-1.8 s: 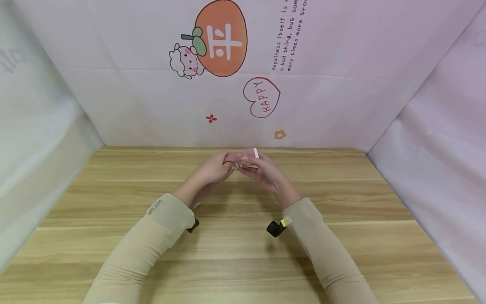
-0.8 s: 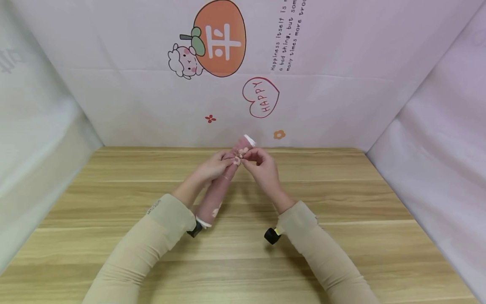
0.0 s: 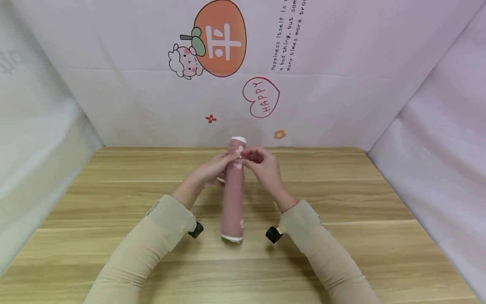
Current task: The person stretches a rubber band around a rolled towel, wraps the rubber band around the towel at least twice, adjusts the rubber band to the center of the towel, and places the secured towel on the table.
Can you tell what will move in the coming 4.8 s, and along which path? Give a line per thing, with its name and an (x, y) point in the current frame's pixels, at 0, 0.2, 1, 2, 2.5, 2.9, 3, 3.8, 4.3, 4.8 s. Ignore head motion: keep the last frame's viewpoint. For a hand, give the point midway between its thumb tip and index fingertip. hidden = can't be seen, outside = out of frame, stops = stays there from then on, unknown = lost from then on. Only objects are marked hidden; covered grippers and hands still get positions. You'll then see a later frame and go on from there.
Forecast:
rolled pink towel with white flowers: (234, 188) (232, 192) (238, 192) (242, 193) (245, 192) (245, 194) (245, 194) (244, 194) (247, 195) (248, 195)
right hand: (247, 156) (245, 159) (245, 160) (245, 162) (244, 160) (244, 164) (244, 164) (242, 164) (246, 167) (247, 168)

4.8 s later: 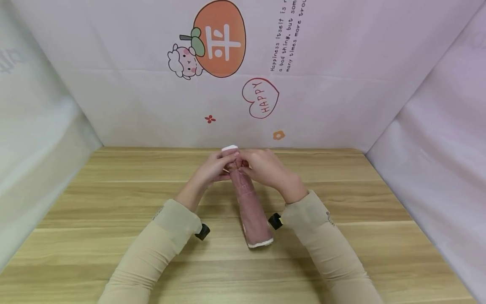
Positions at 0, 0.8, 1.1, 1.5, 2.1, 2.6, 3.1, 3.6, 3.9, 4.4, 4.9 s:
rolled pink towel with white flowers: (247, 196) (247, 197) (248, 197) (247, 197) (246, 197) (246, 194) (245, 190) (242, 188) stops
left hand: (243, 153) (240, 152) (240, 152) (239, 152) (238, 153) (238, 152) (233, 149) (229, 148) stops
right hand: (246, 168) (242, 167) (242, 168) (245, 170) (247, 175) (245, 174) (245, 173) (244, 180) (243, 181) (240, 177) (244, 171)

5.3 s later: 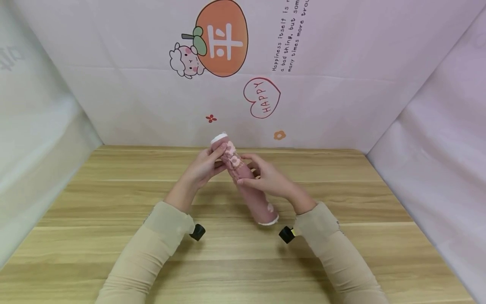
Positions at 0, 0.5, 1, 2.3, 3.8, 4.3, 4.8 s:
rolled pink towel with white flowers: (245, 178) (247, 177) (245, 177) (246, 193) (247, 195) (248, 197) (247, 200)
left hand: (231, 145) (236, 153) (233, 153) (243, 158) stops

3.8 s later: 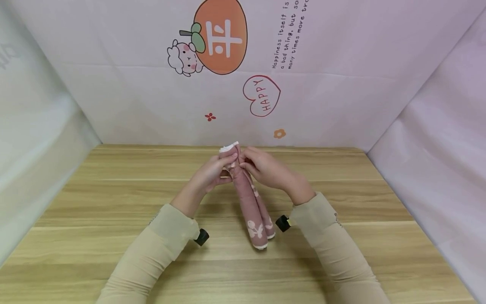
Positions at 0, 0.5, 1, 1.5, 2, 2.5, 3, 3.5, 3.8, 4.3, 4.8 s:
rolled pink towel with white flowers: (247, 195) (247, 197) (247, 199) (250, 203) (248, 200) (246, 201) (245, 200) (244, 199) (243, 196) (241, 192) (238, 187)
thin rubber band: (238, 166) (237, 165) (238, 166) (239, 167) (238, 173) (237, 175) (235, 174) (235, 176) (233, 177) stops
left hand: (244, 156) (241, 156) (241, 158) (246, 159) (244, 162) (244, 163) (241, 160) (239, 161) (236, 157) (235, 155) (229, 149)
right hand: (246, 165) (245, 165) (246, 164) (245, 167) (248, 173) (247, 176) (243, 174) (244, 178) (241, 179) (239, 179) (238, 183)

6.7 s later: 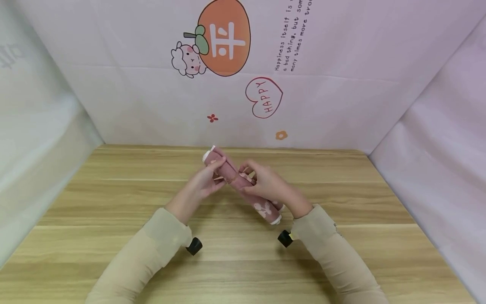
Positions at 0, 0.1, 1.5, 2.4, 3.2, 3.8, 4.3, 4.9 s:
rolled pink towel with white flowers: (241, 185) (242, 185) (245, 190) (246, 194) (248, 195) (247, 196) (249, 198) (251, 202)
left hand: (230, 159) (231, 161) (231, 174) (234, 171) (237, 174) (235, 173) (238, 175) (239, 176)

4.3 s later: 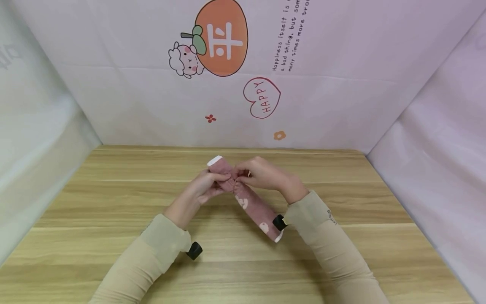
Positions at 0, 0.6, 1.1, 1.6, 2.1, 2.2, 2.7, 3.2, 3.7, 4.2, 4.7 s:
left hand: (236, 175) (237, 176) (238, 177) (239, 178) (236, 176) (235, 176) (234, 174) (235, 173) (231, 169) stops
right hand: (241, 180) (243, 185) (248, 189) (249, 189) (246, 189) (245, 187) (243, 187) (247, 189) (246, 188) (249, 193) (247, 192)

